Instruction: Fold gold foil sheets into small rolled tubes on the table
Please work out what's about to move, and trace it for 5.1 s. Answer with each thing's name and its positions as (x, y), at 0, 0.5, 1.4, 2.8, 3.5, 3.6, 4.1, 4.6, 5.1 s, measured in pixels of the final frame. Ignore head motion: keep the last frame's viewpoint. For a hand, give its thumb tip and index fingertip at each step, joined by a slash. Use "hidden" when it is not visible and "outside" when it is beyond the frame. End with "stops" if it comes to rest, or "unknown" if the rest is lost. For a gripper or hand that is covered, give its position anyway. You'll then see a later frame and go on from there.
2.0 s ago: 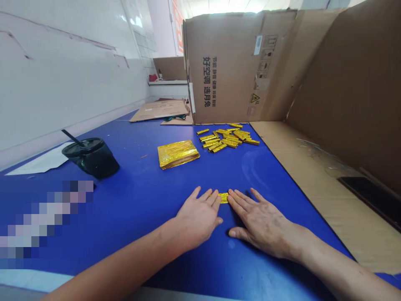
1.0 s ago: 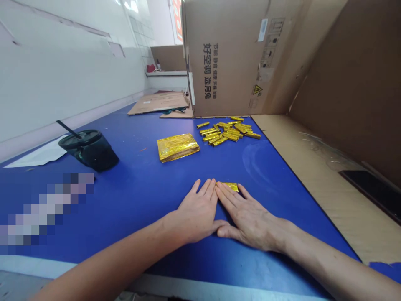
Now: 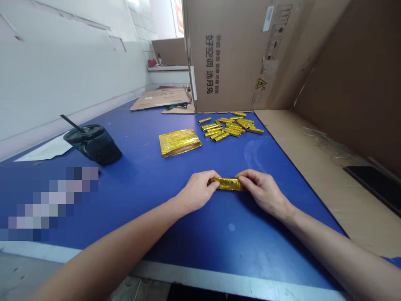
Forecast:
folded gold foil sheet: (228, 184) (230, 186) (228, 191) (230, 181) (224, 184) (224, 178) (229, 175) (226, 185) (226, 184)
left hand: (218, 182)/(222, 184) (225, 187)/(225, 187) (224, 182)/(220, 193) (228, 183)/(223, 170) (218, 185)/(222, 168) (219, 181)/(218, 163) (225, 184)/(222, 176) (218, 197)/(218, 192) (215, 188)/(218, 191)
right hand: (238, 178)/(235, 182) (238, 179)/(241, 198) (236, 183)/(246, 201) (235, 186)/(236, 180) (239, 192)/(236, 175) (240, 193)/(235, 182) (239, 187)/(234, 186) (236, 194)/(231, 197) (238, 191)/(232, 194)

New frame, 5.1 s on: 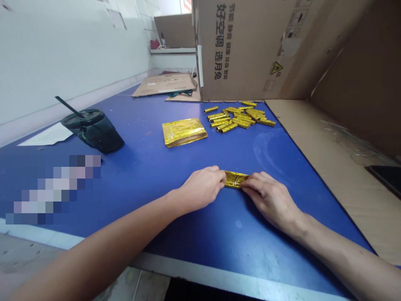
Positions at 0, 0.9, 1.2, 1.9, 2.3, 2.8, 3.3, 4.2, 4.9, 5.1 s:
folded gold foil sheet: (234, 179) (233, 179) (232, 179) (232, 179) (232, 180) (231, 183) (232, 184) (237, 165) (242, 171) (245, 173)
left hand: (222, 183)/(224, 185) (227, 180)/(222, 182) (227, 180)/(221, 181) (224, 177)/(218, 179) (223, 177)/(218, 178) (223, 174)/(218, 176) (222, 175)/(217, 176) (220, 161)/(217, 155) (226, 163)/(223, 172) (228, 165)/(225, 173)
right hand: (246, 187)/(239, 190) (246, 184)/(244, 187) (247, 184)/(245, 189) (245, 186)/(245, 191) (240, 193)/(245, 197) (225, 218)/(231, 204) (224, 218)/(231, 204) (249, 175)/(248, 183) (247, 182)/(245, 193) (249, 183)/(244, 197)

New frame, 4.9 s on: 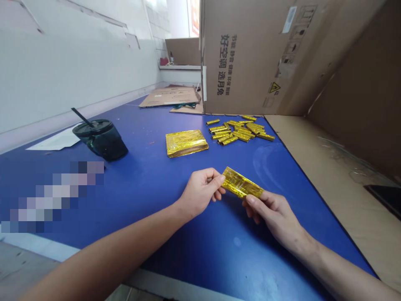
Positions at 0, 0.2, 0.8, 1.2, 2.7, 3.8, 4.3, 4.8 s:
folded gold foil sheet: (242, 185) (245, 188) (242, 192) (245, 193) (243, 191) (241, 187) (234, 184) (224, 192)
left hand: (226, 176)/(223, 185) (227, 178)/(225, 186) (241, 195)/(237, 195) (238, 186)/(238, 195) (233, 183)/(233, 191) (232, 181)/(230, 188) (220, 173)/(221, 182) (220, 181)/(216, 189)
right hand: (246, 197)/(245, 208) (248, 198)/(243, 212) (244, 200)/(248, 217) (244, 199)/(247, 215) (243, 201)/(246, 219) (243, 198)/(245, 214) (243, 198)/(245, 213) (223, 247)/(216, 209)

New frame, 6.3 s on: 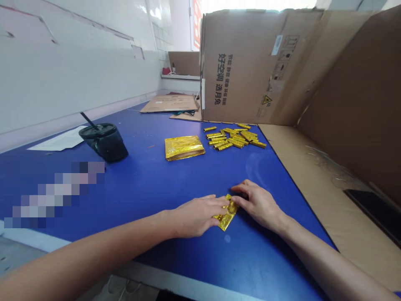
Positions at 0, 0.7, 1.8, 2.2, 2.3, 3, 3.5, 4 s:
folded gold foil sheet: (226, 212) (230, 193) (232, 205) (234, 202) (233, 202) (233, 205) (231, 203) (228, 209)
left hand: (219, 223)/(232, 219) (226, 190)/(230, 188) (231, 193)/(229, 199) (230, 191)/(232, 193) (229, 190)/(231, 193) (230, 192)/(230, 196) (229, 188)/(228, 192) (231, 199)/(230, 200)
right hand: (234, 196)/(231, 192) (241, 188)/(244, 191) (235, 195)/(236, 206) (237, 192)/(239, 203) (237, 192)/(238, 204) (235, 197)/(238, 207) (238, 196)/(239, 207) (235, 199)/(237, 210)

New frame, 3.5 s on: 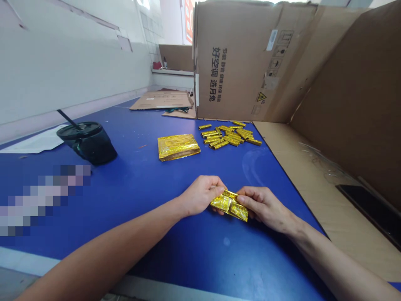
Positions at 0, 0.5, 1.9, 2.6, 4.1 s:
folded gold foil sheet: (230, 205) (227, 211) (230, 206) (227, 200) (223, 198)
left hand: (227, 189)/(226, 193) (229, 201)/(228, 201) (225, 193)/(226, 197) (223, 187)/(222, 191) (213, 191)/(217, 192)
right hand: (237, 197)/(238, 208) (234, 200)/(235, 211) (237, 199)/(239, 211) (237, 192)/(246, 204) (234, 207)/(228, 210)

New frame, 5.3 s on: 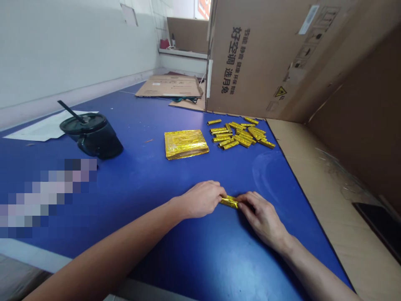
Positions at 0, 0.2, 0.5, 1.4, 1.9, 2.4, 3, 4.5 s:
folded gold foil sheet: (229, 201) (229, 200) (230, 202) (231, 202) (230, 203) (229, 203) (229, 207) (231, 210)
left hand: (222, 197)/(226, 200) (222, 196)/(226, 199) (221, 197)/(225, 201) (222, 203)/(223, 203) (222, 198)/(223, 202) (221, 201)/(222, 199) (221, 204)/(222, 202) (225, 213)/(233, 206)

